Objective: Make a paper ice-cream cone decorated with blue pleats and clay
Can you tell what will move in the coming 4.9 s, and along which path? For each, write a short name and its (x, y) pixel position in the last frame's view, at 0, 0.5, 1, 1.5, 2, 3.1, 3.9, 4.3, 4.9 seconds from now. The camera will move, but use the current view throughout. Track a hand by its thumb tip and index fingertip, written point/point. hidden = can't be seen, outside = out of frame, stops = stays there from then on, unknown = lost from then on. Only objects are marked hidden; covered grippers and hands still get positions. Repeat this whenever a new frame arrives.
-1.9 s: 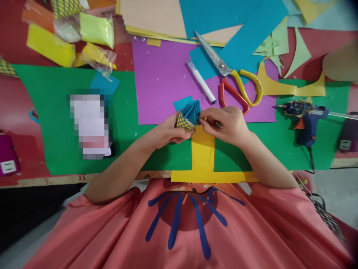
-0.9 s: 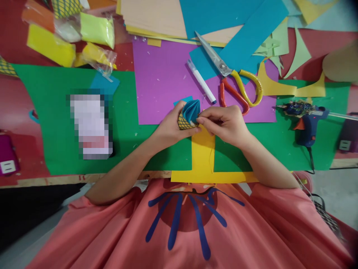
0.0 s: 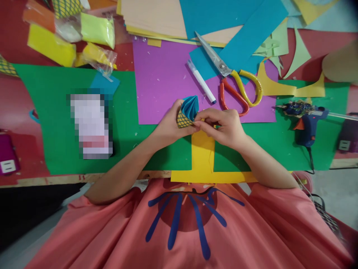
left hand: (204, 128)/(191, 110) (204, 129)/(190, 110) (204, 130)/(192, 110) (204, 129)/(193, 109) (205, 132)/(193, 113) (197, 130)/(194, 111) (193, 132)/(193, 122) (193, 130)/(192, 121) (200, 124)/(193, 118)
right hand: (194, 122)/(193, 125) (195, 117)/(194, 121) (199, 114)/(198, 120) (196, 119)/(198, 124) (196, 122)/(198, 126) (198, 115)/(199, 121) (197, 119)/(203, 124) (195, 122)/(200, 123) (195, 120)/(202, 118)

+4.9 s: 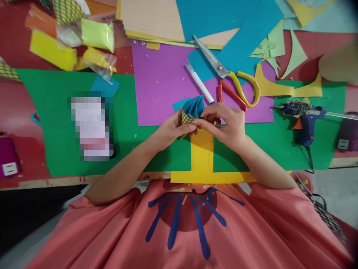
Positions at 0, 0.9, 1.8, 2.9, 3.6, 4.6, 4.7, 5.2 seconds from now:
yellow paper cone with blue pleats: (191, 111) (184, 118) (188, 117) (192, 124) (196, 120) (201, 116) stops
left hand: (198, 125)/(191, 119) (182, 115)/(193, 115) (187, 117)/(202, 124) (184, 129)/(187, 102) (187, 120)/(197, 122) (193, 111)/(201, 106) (192, 109)/(200, 105) (196, 108)/(200, 108)
right hand: (193, 121)/(200, 119) (204, 103)/(212, 109) (193, 118)/(185, 109) (181, 137)/(183, 118) (191, 128)/(188, 113) (193, 125)/(192, 107) stops

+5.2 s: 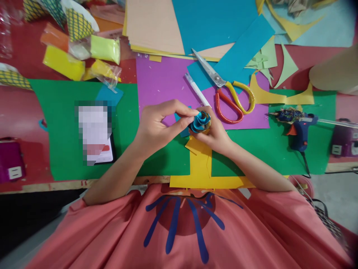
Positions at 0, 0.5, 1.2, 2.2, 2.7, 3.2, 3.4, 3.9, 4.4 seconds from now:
yellow paper cone with blue pleats: (200, 122) (200, 121) (184, 120) (166, 109) (165, 107) (155, 100) (148, 98) (155, 92) (149, 94)
small yellow paper rectangle: (198, 146) (198, 146) (198, 146) (198, 146) (198, 146) (175, 136) (177, 136) (168, 122) (168, 122)
small blue paper rectangle: (183, 130) (183, 130) (183, 130) (183, 130) (183, 130) (183, 130) (169, 127) (179, 134) (179, 134)
left hand: (194, 117)/(197, 116) (192, 119)/(199, 118) (196, 131)/(192, 106) (167, 101)/(170, 95) (150, 85)/(172, 98) (156, 93)/(159, 87) (150, 95)/(154, 82) (168, 101)/(153, 79) (174, 109)/(181, 104)
right hand: (191, 131)/(191, 116) (193, 130)/(190, 111) (194, 124)/(189, 107) (197, 115)/(199, 117) (187, 136)/(190, 140) (179, 145)/(172, 124) (184, 131)/(171, 120) (216, 60)/(214, 66) (210, 51)/(211, 34)

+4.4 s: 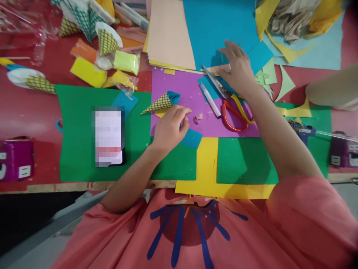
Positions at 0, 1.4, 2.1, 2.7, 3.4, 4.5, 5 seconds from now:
yellow paper cone with blue pleats: (163, 102) (172, 97) (204, 122) (206, 124) (205, 126) (209, 99) (200, 110)
clear plastic bag of yellow clay: (124, 81) (124, 81) (124, 81) (124, 81) (127, 80) (161, 105) (162, 106)
left hand: (184, 117)/(190, 112) (175, 109)/(167, 90) (192, 118)/(193, 108) (195, 120)/(196, 121) (142, 78)/(131, 75) (161, 110)/(160, 100) (161, 109)/(161, 102)
right hand: (217, 67)/(218, 54) (215, 83)/(215, 87) (196, 136)/(202, 121) (198, 132)/(198, 120) (203, 130)/(203, 115) (206, 100)/(198, 111) (190, 122)/(190, 118)

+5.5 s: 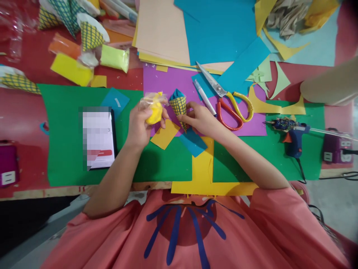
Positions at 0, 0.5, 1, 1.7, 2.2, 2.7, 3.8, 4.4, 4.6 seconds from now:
clear plastic bag of yellow clay: (155, 110) (188, 128) (193, 131) (192, 134) (193, 138) (193, 128) (197, 131) (196, 125) (196, 126)
left hand: (156, 109)/(163, 106) (189, 135)/(185, 122) (201, 139)/(194, 118) (201, 143)/(197, 121) (203, 149)/(200, 121) (196, 138)/(190, 123) (197, 133)/(191, 130) (192, 127)/(187, 124) (192, 127)/(188, 125)
right hand: (174, 114)/(183, 110) (197, 122)/(200, 132) (201, 126)/(201, 131) (202, 136)/(195, 136) (194, 142)/(193, 135) (198, 133)/(199, 127) (195, 136)/(195, 130) (206, 126)/(204, 125) (200, 131)/(197, 126)

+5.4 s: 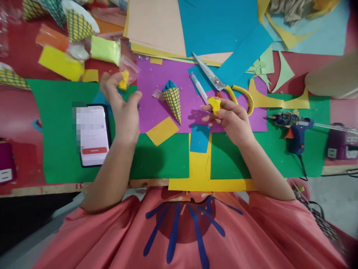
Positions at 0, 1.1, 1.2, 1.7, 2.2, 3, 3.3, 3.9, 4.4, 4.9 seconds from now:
yellow paper cone with blue pleats: (172, 99) (170, 108) (164, 110) (161, 109) (172, 111) (180, 126) (182, 127) (182, 124) (182, 123) (188, 123)
small lump of yellow clay: (214, 105) (193, 110) (191, 109) stops
left hand: (131, 89)/(115, 72) (172, 112)/(169, 89) (172, 111)/(166, 88) (172, 109)/(164, 91) (183, 123)/(176, 102) (189, 133)/(183, 111) (190, 134)/(186, 113) (189, 133)/(184, 108) (189, 129)/(184, 112) (187, 124)/(188, 112)
right hand: (215, 108)/(208, 103) (190, 111)/(184, 109) (190, 109)/(181, 105) (191, 114)/(185, 114) (203, 111)/(192, 107) (194, 130)/(187, 127) (194, 129)/(186, 128) (194, 128)/(192, 126) (193, 128)/(188, 124) (195, 126)/(186, 120)

